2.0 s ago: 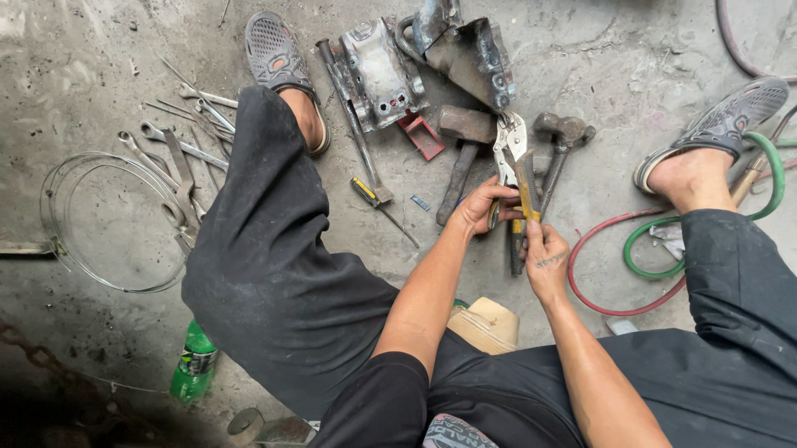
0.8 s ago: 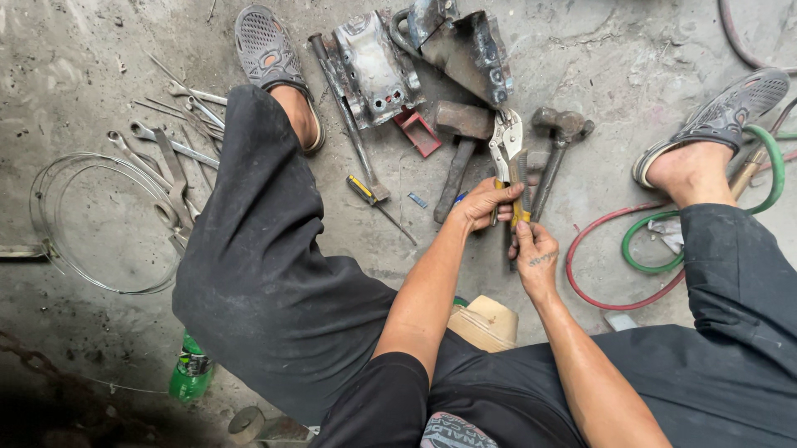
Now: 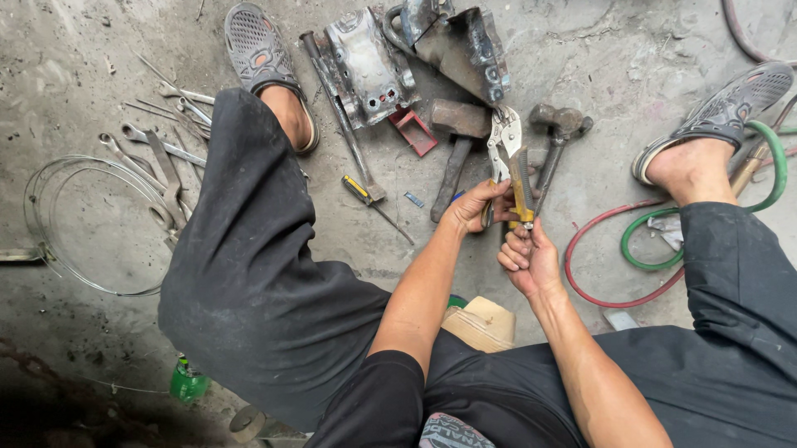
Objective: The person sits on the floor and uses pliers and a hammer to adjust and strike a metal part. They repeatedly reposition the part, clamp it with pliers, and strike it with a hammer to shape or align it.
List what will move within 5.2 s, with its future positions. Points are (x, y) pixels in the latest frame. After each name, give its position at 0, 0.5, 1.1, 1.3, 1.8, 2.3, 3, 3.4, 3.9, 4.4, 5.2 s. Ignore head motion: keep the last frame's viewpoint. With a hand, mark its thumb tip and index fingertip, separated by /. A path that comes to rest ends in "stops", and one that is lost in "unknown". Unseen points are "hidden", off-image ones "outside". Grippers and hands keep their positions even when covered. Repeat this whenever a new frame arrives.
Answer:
locking pliers: (509, 164) (507, 164) (447, 172) (462, 178) (489, 164) (486, 160) (500, 139) (513, 106) (517, 101) (503, 132) (485, 160)
welded metal bracket with loop: (456, 46) (457, 38) (471, 40) (477, 53) (487, 40) (483, 41) (486, 26) (489, 10) (492, 4) (501, 15) (492, 33)
left hand: (509, 180)/(531, 176) (520, 186)/(524, 186) (454, 171)/(449, 176) (471, 184)/(464, 187) (514, 174)/(507, 176) (503, 185)/(473, 176) (537, 140)/(532, 152) (548, 108)/(545, 118) (555, 86)/(546, 106) (512, 105)/(516, 131) (510, 156)/(496, 162)
right hand: (541, 211)/(524, 233) (536, 212)/(514, 233) (447, 224)/(429, 235) (454, 230)/(440, 237) (537, 209)/(530, 204) (713, 146)/(715, 139) (762, 143)/(765, 135) (755, 140)/(757, 130) (749, 142)/(752, 134) (729, 175)/(744, 148) (712, 183)/(725, 155)

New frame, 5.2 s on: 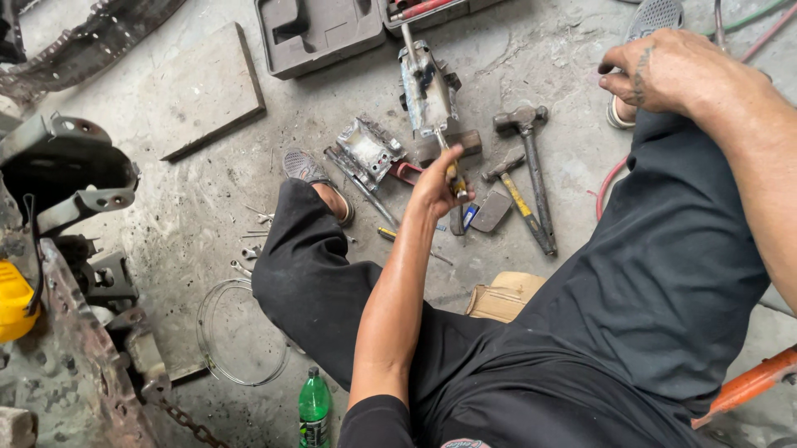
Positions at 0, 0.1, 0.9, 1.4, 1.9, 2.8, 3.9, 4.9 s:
locking pliers: (448, 159) (450, 164) (453, 171) (453, 189) (417, 211) (385, 191) (408, 196) (402, 216)
welded metal bracket with loop: (426, 90) (430, 91) (419, 101) (426, 106) (428, 125) (393, 98) (425, 97) (422, 124)
small yellow-handled hammer: (518, 199) (518, 199) (518, 199) (518, 199) (518, 199) (518, 199) (514, 198) (541, 159)
left hand: (458, 146)/(462, 160) (464, 157)/(464, 165) (461, 185)/(472, 187) (476, 210)/(451, 204) (424, 242)/(413, 225) (395, 215)/(393, 208) (406, 228)/(394, 211) (396, 241)/(389, 229)
right hand: (604, 84)/(609, 63) (603, 85)/(608, 67) (628, 87)/(635, 68) (623, 91)/(627, 76) (571, 140)/(578, 131) (453, 223)/(469, 183) (513, 221)/(527, 205) (541, 175)/(553, 177)

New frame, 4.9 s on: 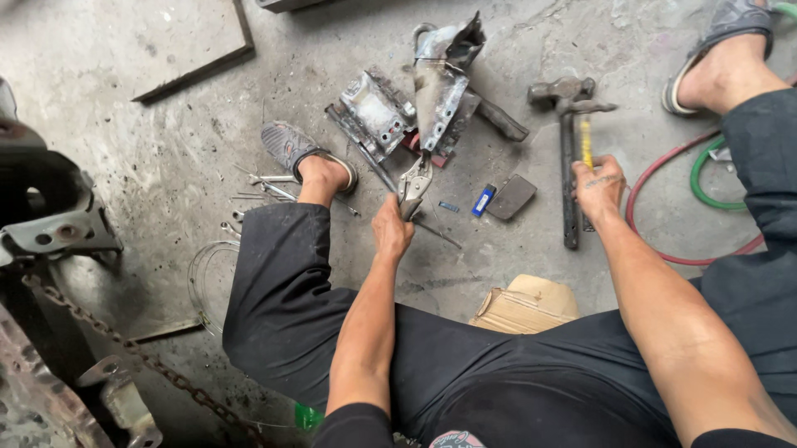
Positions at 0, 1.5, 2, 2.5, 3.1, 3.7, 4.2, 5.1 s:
locking pliers: (412, 192) (424, 181) (426, 176) (432, 179) (440, 181) (427, 184) (431, 176) (434, 179)
welded metal bracket with loop: (445, 85) (457, 71) (454, 70) (456, 71) (479, 82) (462, 75) (462, 70) (467, 80)
ball-peen hammer with steel handle: (567, 143) (563, 92) (472, 67) (494, 12) (488, 47) (503, 17) (487, 57) (512, 34)
small yellow-handled hammer: (585, 149) (597, 178) stops
left hand: (404, 220)/(397, 206) (421, 209)/(406, 193) (416, 203)/(409, 190) (429, 209)/(415, 193) (427, 198)/(422, 185) (421, 210)/(411, 196) (429, 205)/(416, 192) (428, 205)/(418, 192)
right hand: (576, 160)/(588, 162) (563, 146)/(566, 162) (496, 115)/(509, 95) (490, 81)/(497, 75) (507, 97)/(525, 86) (504, 94)/(518, 75) (503, 104)/(518, 95) (513, 88)/(532, 97)

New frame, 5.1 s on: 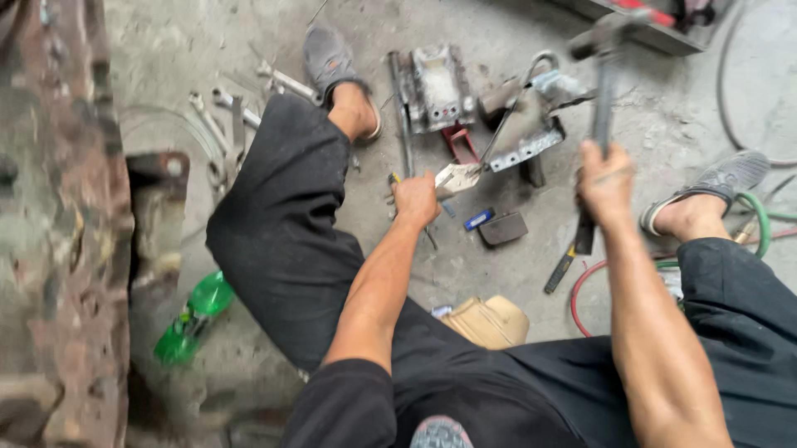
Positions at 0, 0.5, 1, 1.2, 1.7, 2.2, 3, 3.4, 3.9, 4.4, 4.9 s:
locking pliers: (450, 182) (488, 180) (505, 150) (499, 148) (491, 145) (472, 168) (477, 159) (472, 145) (461, 158) (460, 153) (463, 165)
welded metal bracket with loop: (530, 117) (549, 97) (540, 64) (528, 60) (526, 55) (510, 64) (532, 70) (543, 70) (534, 72) (545, 80) (544, 87)
ball-peen hammer with steel handle: (603, 106) (600, 210) (599, 221) (593, 225) (588, 231) (585, 234) (583, 232) (583, 232) (581, 233) (576, 232) (576, 229)
left hand: (431, 201)/(428, 184) (470, 207)/(464, 194) (501, 188)/(495, 179) (502, 181)/(497, 173) (496, 175)/(496, 168) (479, 197)/(483, 181) (473, 189)/(468, 178) (460, 172)/(453, 159) (441, 187)/(440, 169) (436, 177)/(438, 158) (439, 188)/(441, 170)
right hand: (582, 147)/(587, 163) (584, 225)/(581, 230) (589, 243)/(592, 240) (578, 249)/(583, 248) (569, 254)/(581, 249) (564, 259)/(585, 247) (561, 257)/(584, 245) (563, 258)/(583, 247) (561, 263)/(587, 246) (553, 263)/(584, 242) (553, 247)/(555, 245)

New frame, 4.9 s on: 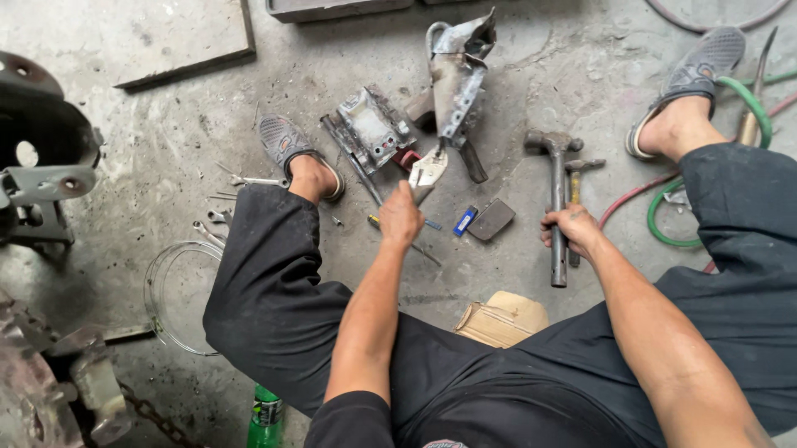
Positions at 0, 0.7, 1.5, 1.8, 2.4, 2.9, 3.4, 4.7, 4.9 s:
locking pliers: (423, 178) (432, 185) (433, 186) (449, 188) (463, 158) (448, 197) (459, 161) (440, 200) (444, 203)
welded metal bracket with loop: (458, 77) (470, 84) (471, 88) (494, 93) (505, 87) (500, 113) (499, 90) (456, 106) (460, 107)
ball-peen hammer with steel handle: (558, 187) (564, 111) (686, 92) (560, 110) (581, 135) (567, 168) (549, 146) (526, 141) (530, 141)
left hand: (412, 208)/(405, 192) (424, 213)/(413, 195) (430, 217)/(415, 198) (436, 212)/(430, 197) (447, 195)/(439, 181) (432, 220)/(424, 205) (437, 195)/(431, 181) (445, 232)/(422, 218) (451, 226)/(427, 215)
right hand: (543, 214)/(546, 211) (560, 178)/(577, 164) (589, 151)/(598, 162) (555, 170)/(564, 178) (566, 180)/(570, 191) (558, 194)/(560, 200) (544, 175)/(551, 183) (531, 191)/(540, 197) (532, 185)/(536, 188)

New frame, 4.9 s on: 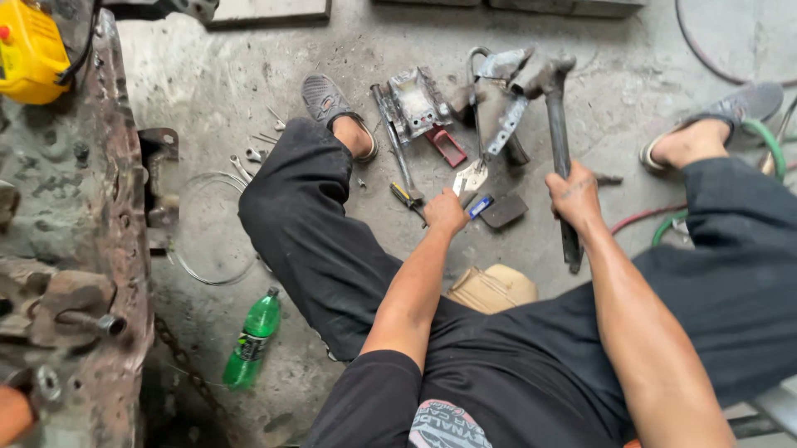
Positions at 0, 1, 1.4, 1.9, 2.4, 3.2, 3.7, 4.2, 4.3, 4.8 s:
locking pliers: (466, 187) (479, 184) (484, 190) (502, 198) (502, 198) (486, 188) (505, 189) (495, 185) (492, 183) (481, 183)
welded metal bracket with loop: (501, 100) (505, 103) (507, 109) (545, 119) (551, 120) (538, 123) (537, 100) (530, 94) (529, 94) (516, 94)
ball-peen hammer with steel handle: (558, 134) (573, 120) (745, 107) (592, 119) (614, 189) (586, 184) (566, 196) (563, 197) stops
left hand: (467, 209)/(447, 195) (478, 214)/(460, 200) (485, 222)/(466, 207) (497, 228)/(481, 209) (493, 222)/(481, 209) (474, 220)/(465, 207) (512, 216)/(507, 211) (501, 213)/(497, 208) (499, 212)/(495, 207) (489, 210)/(490, 203)
right hand: (551, 176)/(554, 180) (560, 170)/(569, 180) (685, 93)/(682, 113) (575, 158)/(586, 172) (589, 201)/(591, 211) (583, 213)/(583, 219) (561, 217)/(570, 221) (555, 225)/(570, 216) (554, 225)/(570, 216) (553, 231)/(566, 221)

